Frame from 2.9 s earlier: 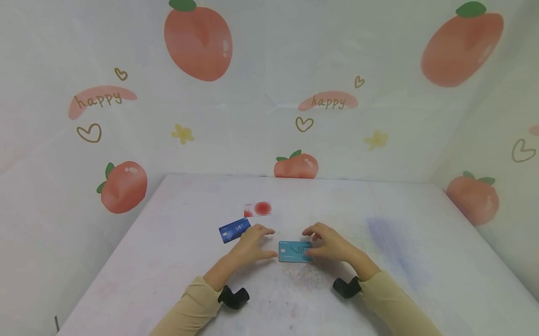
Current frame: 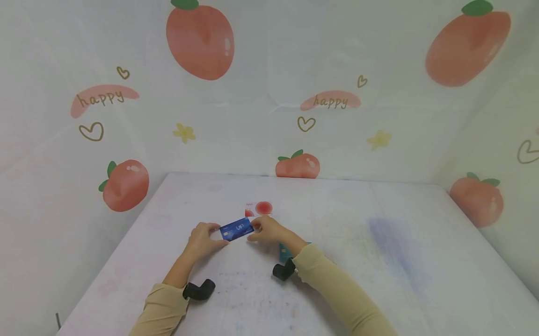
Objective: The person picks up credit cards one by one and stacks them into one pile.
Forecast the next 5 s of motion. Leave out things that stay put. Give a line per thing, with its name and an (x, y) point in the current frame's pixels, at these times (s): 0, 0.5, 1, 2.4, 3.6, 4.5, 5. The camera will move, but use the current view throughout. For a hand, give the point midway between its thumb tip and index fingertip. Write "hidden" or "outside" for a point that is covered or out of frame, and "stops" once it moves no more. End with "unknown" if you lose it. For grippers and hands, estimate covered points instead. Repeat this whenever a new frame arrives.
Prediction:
dark blue VIP card: (237, 230) (237, 229) (239, 227) (258, 226) (276, 227) (287, 233) (291, 236)
left hand: (219, 237) (219, 236) (221, 233) (240, 229) (259, 230) (271, 236) (274, 238)
right hand: (245, 235) (246, 233) (248, 229) (269, 226) (288, 229) (300, 235) (303, 238)

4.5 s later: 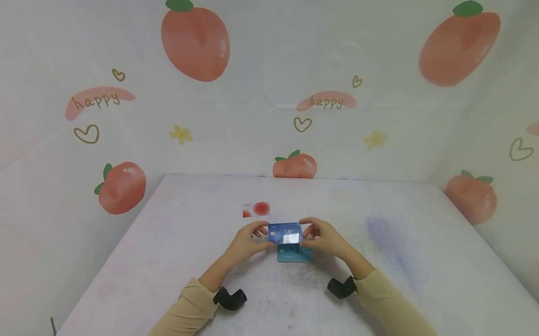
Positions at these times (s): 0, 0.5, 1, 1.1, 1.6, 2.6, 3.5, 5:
dark blue VIP card: (285, 233) (288, 236) (291, 239) (291, 241) (293, 245) (294, 249) stops
left hand: (269, 236) (271, 239) (274, 242) (274, 243) (275, 246) (277, 252) (277, 254) (274, 249)
right hand: (298, 235) (301, 238) (304, 242) (304, 243) (306, 247) (307, 253) stops

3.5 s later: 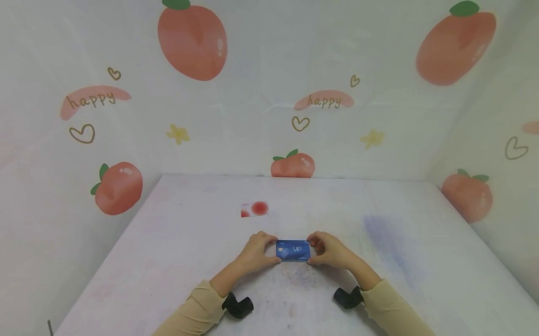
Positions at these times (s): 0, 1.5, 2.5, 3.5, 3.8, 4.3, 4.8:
left hand: (276, 254) (273, 249) (251, 232) (235, 212) (237, 209) stops
right hand: (306, 254) (305, 251) (289, 230) (267, 213) (264, 212) stops

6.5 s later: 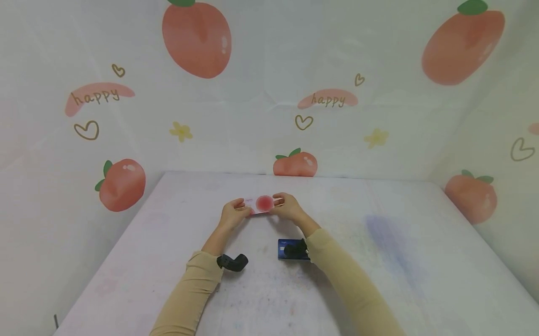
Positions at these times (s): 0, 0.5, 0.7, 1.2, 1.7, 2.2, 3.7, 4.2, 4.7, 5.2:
white card with red circles: (259, 204) (264, 203) (265, 204) (269, 205) (273, 208) (276, 211) (284, 220) (288, 223) (289, 228) (291, 232)
left hand: (244, 206) (249, 207) (250, 207) (254, 208) (258, 211) (260, 213) (269, 222) (272, 225) (273, 229) (276, 234)
right hand: (266, 205) (274, 204) (276, 204) (280, 205) (284, 208) (287, 212) (297, 222) (300, 226) (302, 230) (304, 235)

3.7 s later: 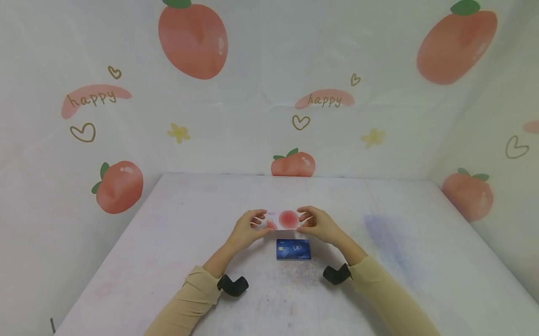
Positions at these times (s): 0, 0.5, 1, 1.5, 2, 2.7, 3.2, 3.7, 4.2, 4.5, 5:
white card with red circles: (282, 220) (286, 223) (287, 228) (289, 232) (291, 236) (292, 240) (293, 243) (294, 244) stops
left hand: (267, 222) (270, 226) (272, 229) (274, 234) (276, 237) (277, 242) (277, 245) (277, 247) stops
right hand: (295, 222) (298, 226) (301, 230) (302, 235) (304, 239) (305, 243) (305, 246) (306, 249) stops

